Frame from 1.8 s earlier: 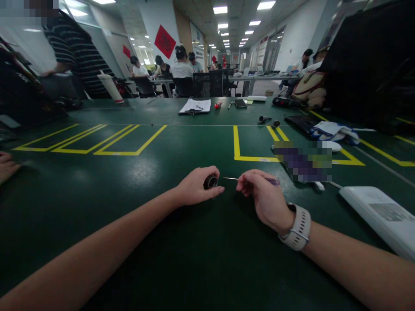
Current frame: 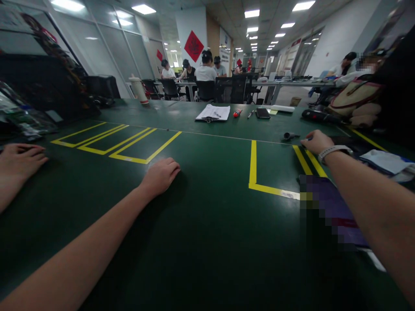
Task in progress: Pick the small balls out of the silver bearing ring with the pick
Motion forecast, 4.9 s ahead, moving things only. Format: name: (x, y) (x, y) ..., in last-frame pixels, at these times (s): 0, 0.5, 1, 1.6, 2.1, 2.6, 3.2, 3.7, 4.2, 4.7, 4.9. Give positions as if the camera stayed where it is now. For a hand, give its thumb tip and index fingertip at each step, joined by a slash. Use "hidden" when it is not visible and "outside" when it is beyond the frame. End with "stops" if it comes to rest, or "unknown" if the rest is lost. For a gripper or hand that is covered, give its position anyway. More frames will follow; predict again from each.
purple-handled pick: hidden hidden (262, 209) (261, 301) (303, 281) (299, 303) (283, 303) (286, 303) (280, 291) (281, 301) (283, 297)
silver bearing ring with shaft: hidden hidden (245, 213) outside (225, 295) (222, 232) (224, 253) (225, 255) (224, 259) (224, 253) (225, 257)
left hand: (179, 170)/(179, 172) (180, 170)/(178, 173) (179, 171)/(176, 174) (185, 181)/(190, 173) (213, 278)/(237, 272) (231, 226)/(226, 224) (238, 242)/(227, 243) (238, 244)/(228, 247) (238, 247)/(226, 251) (235, 239)/(226, 246) (237, 245)/(227, 250)
right hand: (302, 138)/(304, 135) (306, 141)/(307, 137) (243, 217)/(248, 206) (234, 304)/(228, 277) (290, 247)/(276, 265) (276, 283)/(270, 292) (258, 286)/(250, 293) (263, 283)/(255, 290) (266, 277)/(260, 290) (260, 287)/(253, 296) (266, 283)/(260, 295)

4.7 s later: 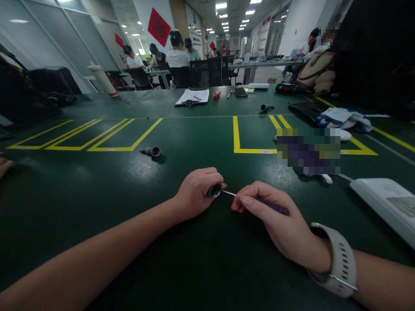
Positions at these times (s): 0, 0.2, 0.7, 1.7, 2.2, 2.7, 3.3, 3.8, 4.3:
purple-handled pick: (257, 201) (258, 198) (258, 202) (259, 200) (258, 196) (257, 197) (256, 204) (254, 202) (258, 213)
left hand: (224, 186)/(217, 193) (226, 188)/(218, 194) (224, 186)/(218, 192) (225, 188)/(218, 194) (226, 190)/(218, 196) (226, 191)/(218, 196) (224, 188)/(218, 193) (230, 196)/(219, 198) (230, 195)/(221, 195)
right hand: (242, 198)/(238, 206) (246, 194)/(243, 203) (243, 198)/(238, 205) (244, 198)/(242, 208) (247, 192)/(244, 201) (246, 194)/(245, 205) (241, 200)/(239, 211) (242, 200)/(238, 212) (241, 210)/(235, 220)

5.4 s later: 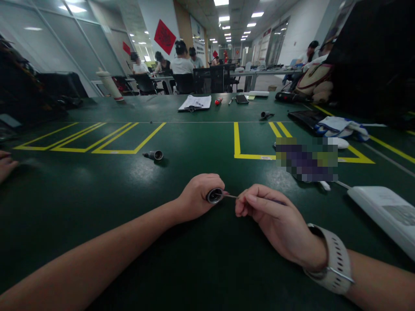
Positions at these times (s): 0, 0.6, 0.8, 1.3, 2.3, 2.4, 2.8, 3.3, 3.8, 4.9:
purple-handled pick: (255, 200) (256, 202) (256, 200) (254, 199) (254, 198) (253, 198) (253, 198) (256, 200) (261, 199) (255, 213)
right hand: (246, 196)/(246, 207) (245, 199)/(242, 209) (245, 197)/(243, 207) (244, 195)/(242, 204) (243, 195)/(243, 205) (243, 196)/(242, 205) (242, 195)/(243, 205) (246, 190)/(249, 205) (252, 185)/(258, 203) (240, 209)/(240, 219)

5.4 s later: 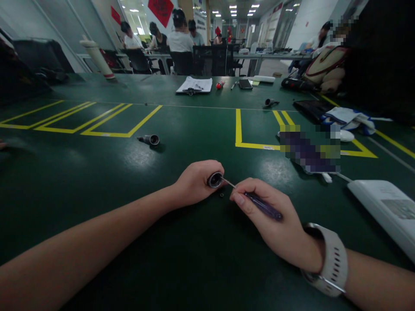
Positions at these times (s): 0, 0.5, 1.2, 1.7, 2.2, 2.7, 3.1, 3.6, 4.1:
purple-handled pick: (253, 199) (256, 198) (254, 190) (254, 190) (256, 186) (254, 185) (255, 188) (254, 183) (255, 183)
right hand: (238, 198)/(235, 204) (239, 196)/(236, 203) (240, 191)/(235, 193) (242, 189)/(237, 191) (246, 183)/(242, 187) (245, 183)/(242, 188) (243, 186)/(238, 190) (245, 181)/(241, 186) (248, 179)/(247, 187)

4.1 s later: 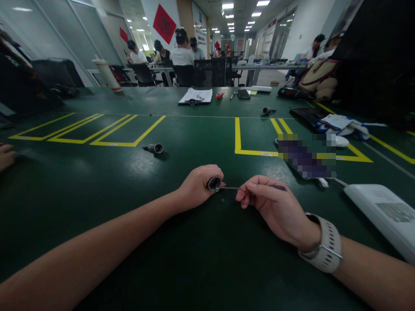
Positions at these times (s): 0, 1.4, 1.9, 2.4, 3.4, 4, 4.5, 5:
purple-handled pick: (253, 188) (252, 201) (254, 190) (255, 190) (255, 190) (252, 187) (253, 188) (255, 184)
right hand: (246, 185)/(245, 192) (238, 200)/(233, 205) (243, 190)/(237, 195) (242, 189)/(237, 194) (243, 189)/(239, 194) (244, 185)/(241, 191) (240, 187)/(238, 194) (244, 183)/(245, 189)

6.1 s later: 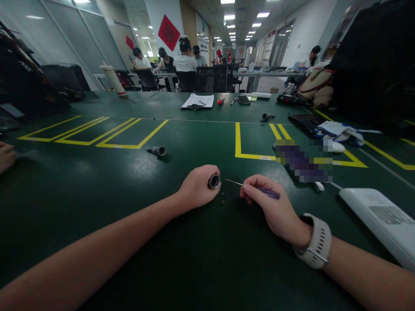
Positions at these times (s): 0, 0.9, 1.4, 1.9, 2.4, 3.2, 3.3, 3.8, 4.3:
purple-handled pick: (254, 188) (229, 199) (261, 259) (270, 227) (263, 217) (283, 221) (281, 217) (290, 208) (283, 249)
silver bearing ring with shaft: (214, 181) (202, 172) (191, 161) (211, 163) (212, 181) (223, 189) (223, 190) (225, 194) (228, 203)
tiny metal bearing ball: hidden hidden hidden hidden hidden (249, 235) (247, 234) (235, 203) hidden
left hand: (219, 184)/(217, 182) (218, 188)/(207, 177) (216, 169)/(204, 166) (220, 166)/(221, 159) (217, 184)/(220, 170) (225, 197)/(229, 178) (225, 197)/(229, 178) (227, 202)/(230, 183) (235, 210)/(235, 192)
right hand: (243, 186)/(243, 192) (225, 206)/(217, 203) (253, 265)/(243, 271) (259, 245)/(251, 237) (251, 226)/(240, 221) (262, 218)/(265, 235) (260, 212)/(263, 230) (282, 201)/(270, 206) (257, 246)/(243, 230)

